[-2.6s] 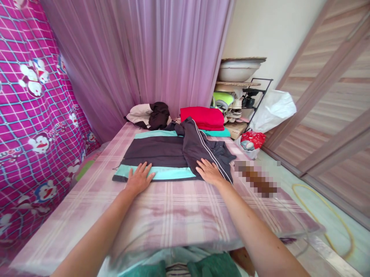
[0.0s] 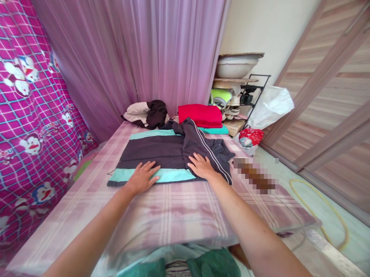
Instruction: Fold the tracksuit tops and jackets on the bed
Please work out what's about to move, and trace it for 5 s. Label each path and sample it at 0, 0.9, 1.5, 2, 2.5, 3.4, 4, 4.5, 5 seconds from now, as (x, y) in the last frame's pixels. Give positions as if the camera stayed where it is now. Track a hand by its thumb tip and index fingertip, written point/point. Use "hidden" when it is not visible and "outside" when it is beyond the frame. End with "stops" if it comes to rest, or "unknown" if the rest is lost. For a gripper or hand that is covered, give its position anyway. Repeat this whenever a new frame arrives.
dark tracksuit jacket with turquoise panels: (173, 156) (177, 159) (183, 158) (182, 155) (174, 155) stops
left hand: (157, 177)/(159, 168) (166, 146)/(167, 145) (186, 122)/(185, 119) (186, 101)/(187, 100) (144, 117)/(141, 121) (131, 167)/(135, 164) (153, 168)/(149, 159) (153, 168)/(149, 160) (147, 171)/(147, 169)
right hand: (189, 163)/(189, 156) (205, 154)/(202, 151) (204, 156)/(201, 152) (206, 156)/(209, 145) (218, 170)/(215, 168) (211, 168)/(202, 160) (178, 167)/(177, 160) (200, 161)/(197, 154) (206, 177)/(202, 174)

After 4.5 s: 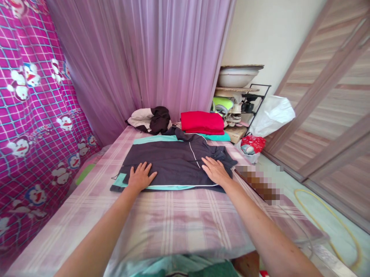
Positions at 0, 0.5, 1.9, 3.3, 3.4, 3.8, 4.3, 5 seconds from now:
dark tracksuit jacket with turquoise panels: (175, 162) (175, 162) (172, 164) (173, 170) (175, 170) (174, 176) (172, 176) (174, 167)
left hand: (156, 173)/(152, 164) (150, 176)/(150, 174) (147, 169)/(149, 169) (134, 155)/(134, 159) (134, 151)/(134, 153) (136, 153)/(135, 152) (136, 151)/(133, 151) (163, 150)/(170, 142)
right hand: (202, 167)/(200, 160) (209, 184)/(204, 181) (188, 149)/(186, 146) (196, 152)/(191, 154) (199, 140)/(196, 141) (203, 148)/(205, 149) (207, 148)/(207, 144) (183, 153)/(181, 153)

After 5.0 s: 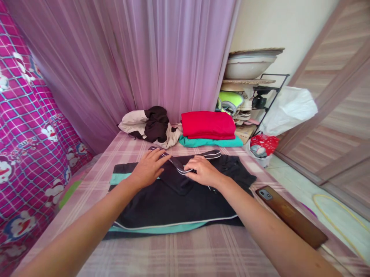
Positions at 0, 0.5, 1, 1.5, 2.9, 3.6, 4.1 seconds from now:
left hand: (161, 169)/(169, 157) (172, 189)/(172, 186) (153, 184)/(152, 183) (143, 163)/(140, 158) (151, 175)/(147, 165) (150, 174)/(146, 165) (114, 190)/(113, 184)
right hand: (186, 173)/(184, 173) (210, 183)/(207, 186) (212, 169)/(206, 168) (209, 162)/(208, 163) (192, 160)/(193, 155) (202, 175)/(201, 165) (217, 184)/(215, 176)

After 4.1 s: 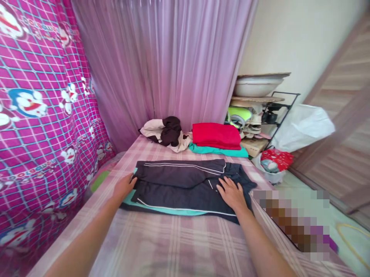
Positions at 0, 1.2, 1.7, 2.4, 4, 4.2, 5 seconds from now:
dark tracksuit jacket with turquoise panels: (186, 187) (192, 187) (188, 189) (187, 188) (173, 180) stops
left hand: (135, 177)/(134, 174) (133, 183)/(132, 179) (132, 182)/(133, 177) (133, 183)/(132, 180) (124, 182)/(118, 180) (125, 182)/(118, 180) (128, 175)/(122, 181)
right hand: (218, 185)/(218, 179) (220, 187)/(221, 181) (220, 186)/(220, 181) (223, 184)/(222, 180) (176, 177)/(174, 170) (159, 204)/(156, 192) (136, 212)/(135, 214)

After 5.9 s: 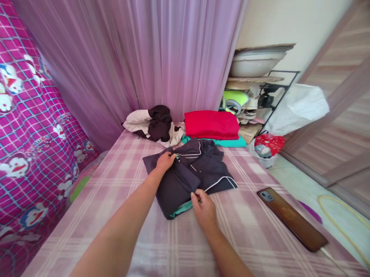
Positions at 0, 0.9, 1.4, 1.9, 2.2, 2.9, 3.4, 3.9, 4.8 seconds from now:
dark tracksuit jacket with turquoise panels: (188, 174) (187, 173) (179, 182) (172, 187) (178, 192) (179, 196) (177, 196) (177, 195) (178, 191)
left hand: (176, 154)/(173, 154) (165, 156)/(166, 152) (148, 182)/(142, 179) (149, 178)/(146, 177) (159, 187)/(155, 184) (155, 157)/(151, 158) (166, 158)/(162, 151) (172, 155)/(171, 148) (176, 189)/(176, 178)
right hand: (193, 193)/(192, 195) (182, 207)/(183, 187) (203, 181)/(202, 171) (200, 164)/(201, 156) (202, 161)/(203, 151) (183, 178)/(183, 169) stops

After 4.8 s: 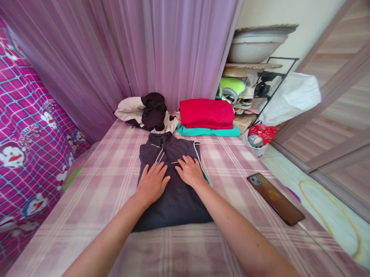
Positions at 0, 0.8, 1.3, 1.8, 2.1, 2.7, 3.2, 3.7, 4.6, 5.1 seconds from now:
left hand: (170, 176)/(170, 166) (165, 182)/(163, 169) (173, 192)/(169, 178) (168, 194)/(163, 177) (168, 193)/(163, 177) (167, 194)/(163, 177) (168, 194)/(163, 178) (168, 194)/(164, 178) (180, 196)/(176, 181) (180, 197)/(176, 182)
right hand: (177, 166)/(178, 160) (191, 185)/(189, 173) (191, 185)/(189, 173) (179, 189)/(176, 179) (182, 187)/(184, 174) (206, 177)/(206, 178) (207, 178)/(207, 174) (185, 186)/(183, 178) (187, 184)/(184, 177) (188, 187)/(183, 180)

